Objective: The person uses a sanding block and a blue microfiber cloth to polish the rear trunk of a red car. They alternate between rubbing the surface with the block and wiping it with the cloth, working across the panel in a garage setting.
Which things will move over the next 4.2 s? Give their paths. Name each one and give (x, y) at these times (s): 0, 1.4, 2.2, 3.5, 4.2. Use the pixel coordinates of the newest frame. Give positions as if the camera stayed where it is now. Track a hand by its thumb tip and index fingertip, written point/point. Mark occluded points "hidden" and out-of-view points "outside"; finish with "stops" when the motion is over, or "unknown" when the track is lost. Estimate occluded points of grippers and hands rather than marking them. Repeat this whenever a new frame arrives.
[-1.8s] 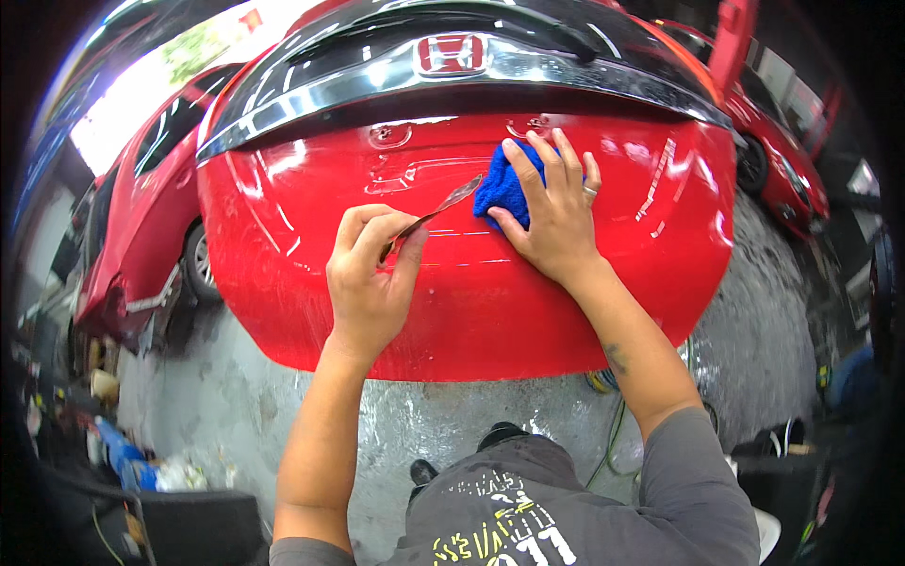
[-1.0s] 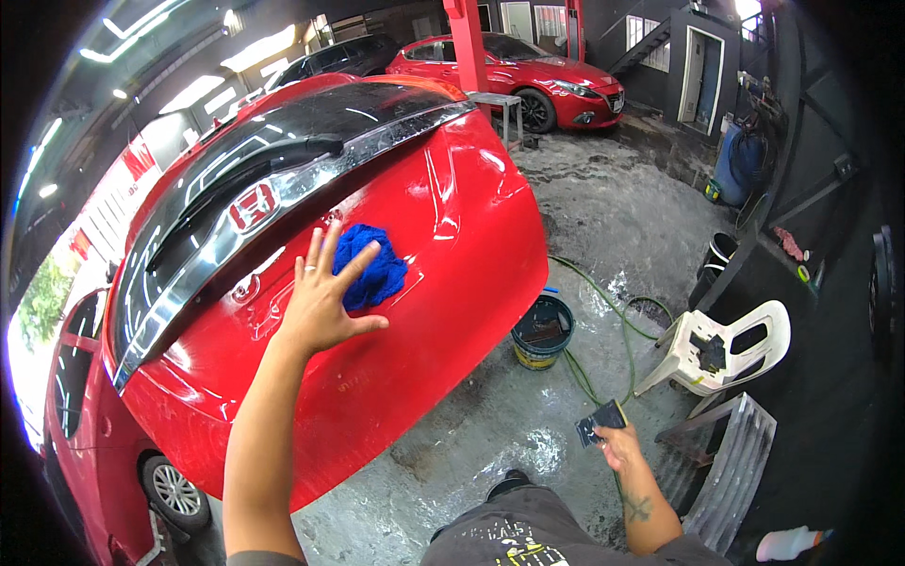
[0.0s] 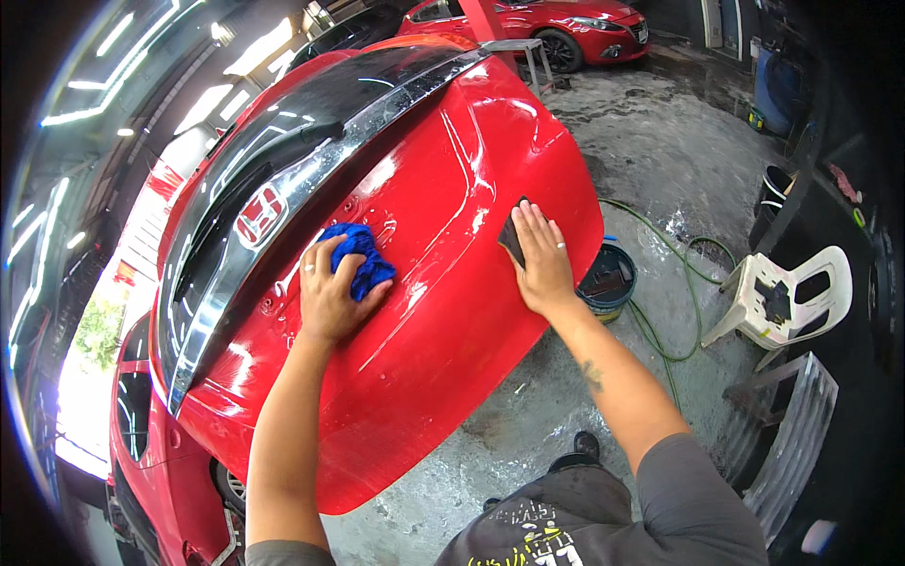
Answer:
blue microfiber cloth: (358, 259) (417, 218) (416, 222) (415, 225) (422, 216)
black sanding block: (515, 236) (527, 197) (567, 200) (495, 201) (535, 126)
left hand: (384, 277)/(362, 257) (458, 229)/(435, 215) (445, 237)/(423, 229) (449, 239)/(425, 232) (456, 228)/(433, 223)
right hand: (514, 247)/(515, 207) (514, 214)/(530, 182) (557, 203)/(567, 177) (493, 210)/(502, 174) (533, 136)/(541, 119)

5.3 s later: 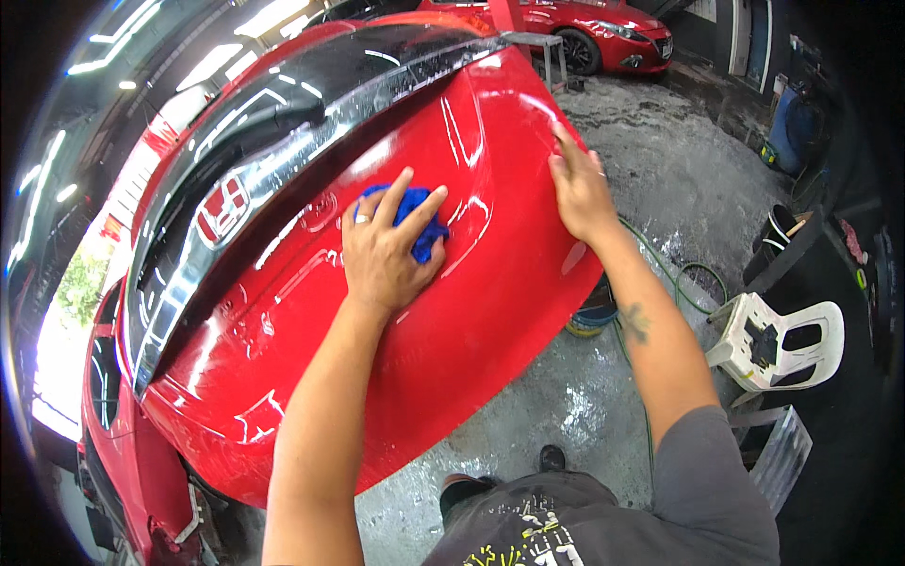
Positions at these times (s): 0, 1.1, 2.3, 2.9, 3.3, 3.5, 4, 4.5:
blue microfiber cloth: (409, 222) (366, 304) (374, 305) (370, 306) (362, 306) (363, 305) (369, 303) (360, 311)
black sanding block: (560, 147) (404, 450) (464, 412) (515, 363) (516, 359) (452, 412) (435, 445) (474, 406)
left hand: (438, 237)/(438, 205) (390, 327)/(383, 296) (389, 325)/(384, 295) (387, 324)/(382, 295) (380, 321)/(375, 292) (380, 321)/(374, 293) (386, 320)/(380, 289) (377, 332)/(374, 304)
right hand: (552, 159)/(557, 129) (408, 445)/(435, 416) (451, 420)/(488, 391) (504, 373)/(538, 343) (518, 380)/(532, 338) (462, 429)/(470, 392) (434, 457)/(445, 420) (464, 421)/(489, 383)

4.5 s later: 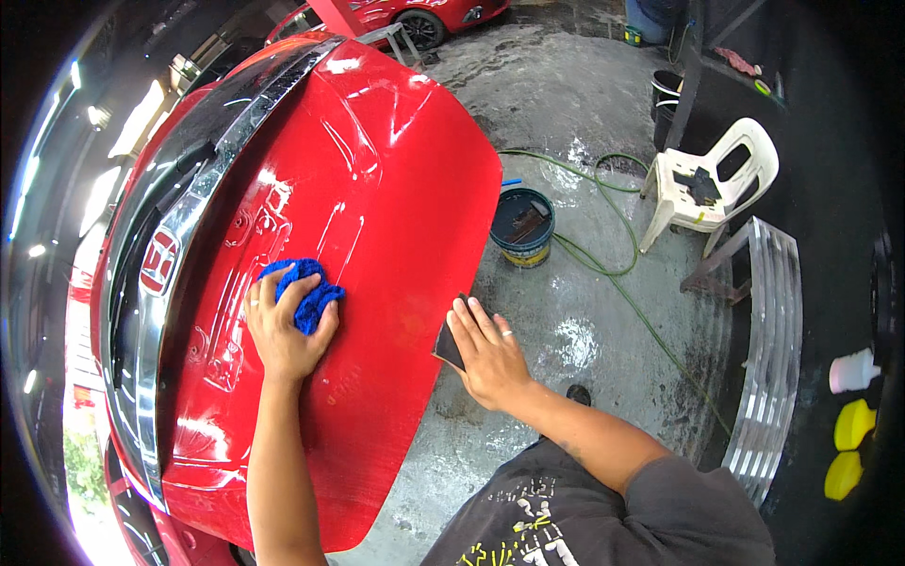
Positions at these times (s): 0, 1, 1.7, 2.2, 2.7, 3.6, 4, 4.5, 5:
blue microfiber cloth: (304, 293) (300, 298) (297, 298) (296, 310) (300, 305) (305, 290) (265, 376) (259, 384) (254, 384)
black sanding block: (451, 341) (492, 183) (489, 175) (492, 189) (476, 152) (411, 466) (436, 257) (385, 338) (346, 328)
left hand: (326, 306)/(312, 280) (322, 316)/(307, 285) (321, 318)/(307, 288) (320, 332)/(305, 302) (326, 327)/(309, 296) (331, 302)/(314, 278) (285, 385)/(263, 377) stops
right hand: (449, 360)/(453, 314) (491, 197)/(497, 165) (488, 191)/(494, 161) (495, 201)/(489, 168) (475, 162)/(472, 132) (434, 460)/(396, 456) (438, 272)/(428, 231) (383, 364)/(375, 319) (361, 373)/(336, 338)

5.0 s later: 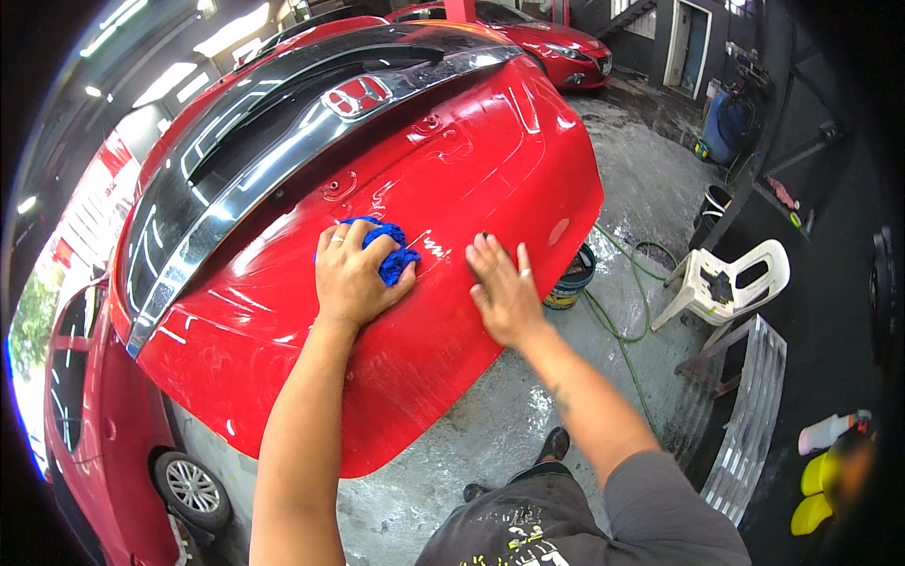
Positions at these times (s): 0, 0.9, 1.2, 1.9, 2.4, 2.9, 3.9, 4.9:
blue microfiber cloth: (382, 249) (352, 242) (333, 257) (356, 237) (351, 240) (340, 248) (342, 246) (445, 257)
black sanding block: (482, 245) hidden hidden (525, 208) hidden hidden (513, 350) (669, 350)
left hand: (407, 264)/(391, 250) (379, 255)/(365, 218) (365, 273)/(348, 226) (384, 254)/(360, 213) (380, 258)/(356, 216) (368, 264)/(346, 221) (368, 264)/(349, 220) (471, 262)/(453, 246)
right hand: (471, 289)/(470, 249) (479, 267)/(465, 231) (478, 276)/(455, 256) (517, 232)/(510, 202) (498, 237)/(488, 210) (496, 250)/(481, 220) (518, 343)/(488, 335) (665, 343)/(664, 347)

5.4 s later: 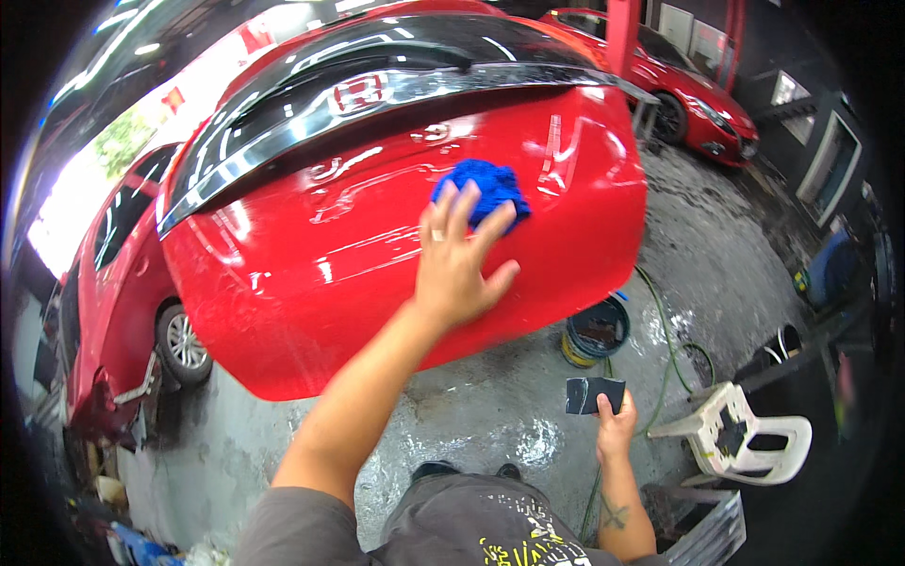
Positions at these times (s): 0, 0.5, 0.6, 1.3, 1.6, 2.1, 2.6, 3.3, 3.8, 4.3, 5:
blue microfiber cloth: (481, 194) (476, 197) (476, 197) (458, 217) (363, 254) (346, 254) (339, 245) (336, 231) stops
black sanding block: (594, 396) (431, 381) (410, 375) (348, 348) (441, 318) (288, 334) (302, 301) (331, 302) (330, 349) (311, 369) (377, 356)
left hand: (511, 268)/(509, 206) (411, 386)/(409, 382) (390, 390)/(386, 387) (361, 341)/(327, 342) (466, 304)/(415, 317) (309, 316)/(277, 337) (322, 289)/(281, 305) (357, 297)/(309, 304) (356, 333)/(312, 354) (330, 357)/(298, 374) (382, 347)/(341, 367)
right hand: (599, 395)/(604, 389) (442, 366)/(445, 360) (415, 353)/(418, 350) (481, 258)/(444, 215) (373, 262)/(359, 245) (356, 263)/(343, 246) (345, 256)/(330, 241) (345, 245)/(324, 228) stops

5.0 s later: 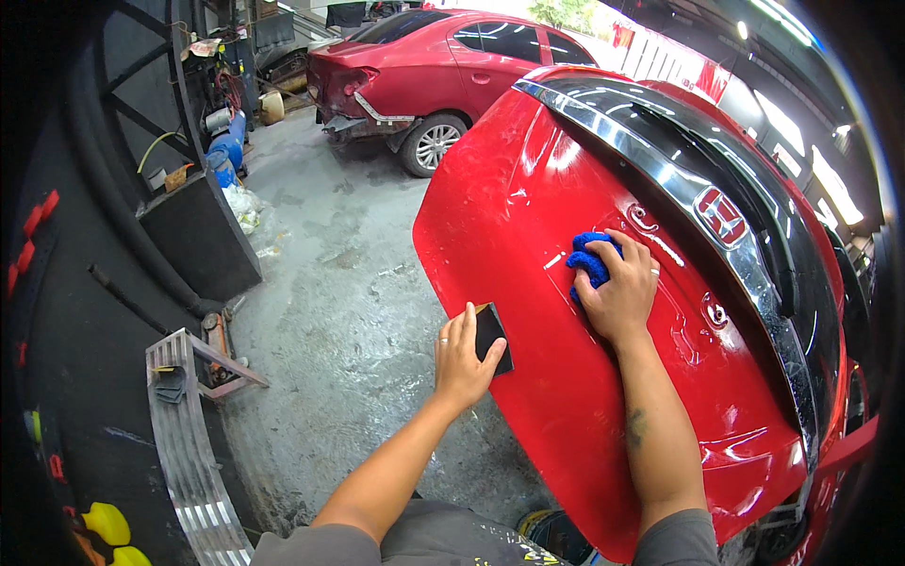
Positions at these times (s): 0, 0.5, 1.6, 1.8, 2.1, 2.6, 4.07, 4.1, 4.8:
blue microfiber cloth: (591, 260) (590, 258) (572, 267) (566, 272) (561, 266) stops
black sanding block: (491, 338) (486, 334) (469, 331) (485, 353) (450, 262) (444, 245) (488, 279) (499, 294) (510, 322)
left hand: (501, 341)/(471, 305) (482, 319)/(463, 315) (498, 351)/(473, 318) (512, 376)/(484, 338) (466, 274)/(442, 254) (460, 258)/(437, 239) (506, 311)/(487, 276) (518, 330)/(499, 291) (516, 348)/(511, 303)
right hand: (584, 272)/(593, 247) (585, 274)/(593, 250) (562, 285)/(573, 260) (564, 280)/(576, 267) (557, 272)/(569, 259) (554, 267)/(565, 253) (553, 271)/(564, 257) stops

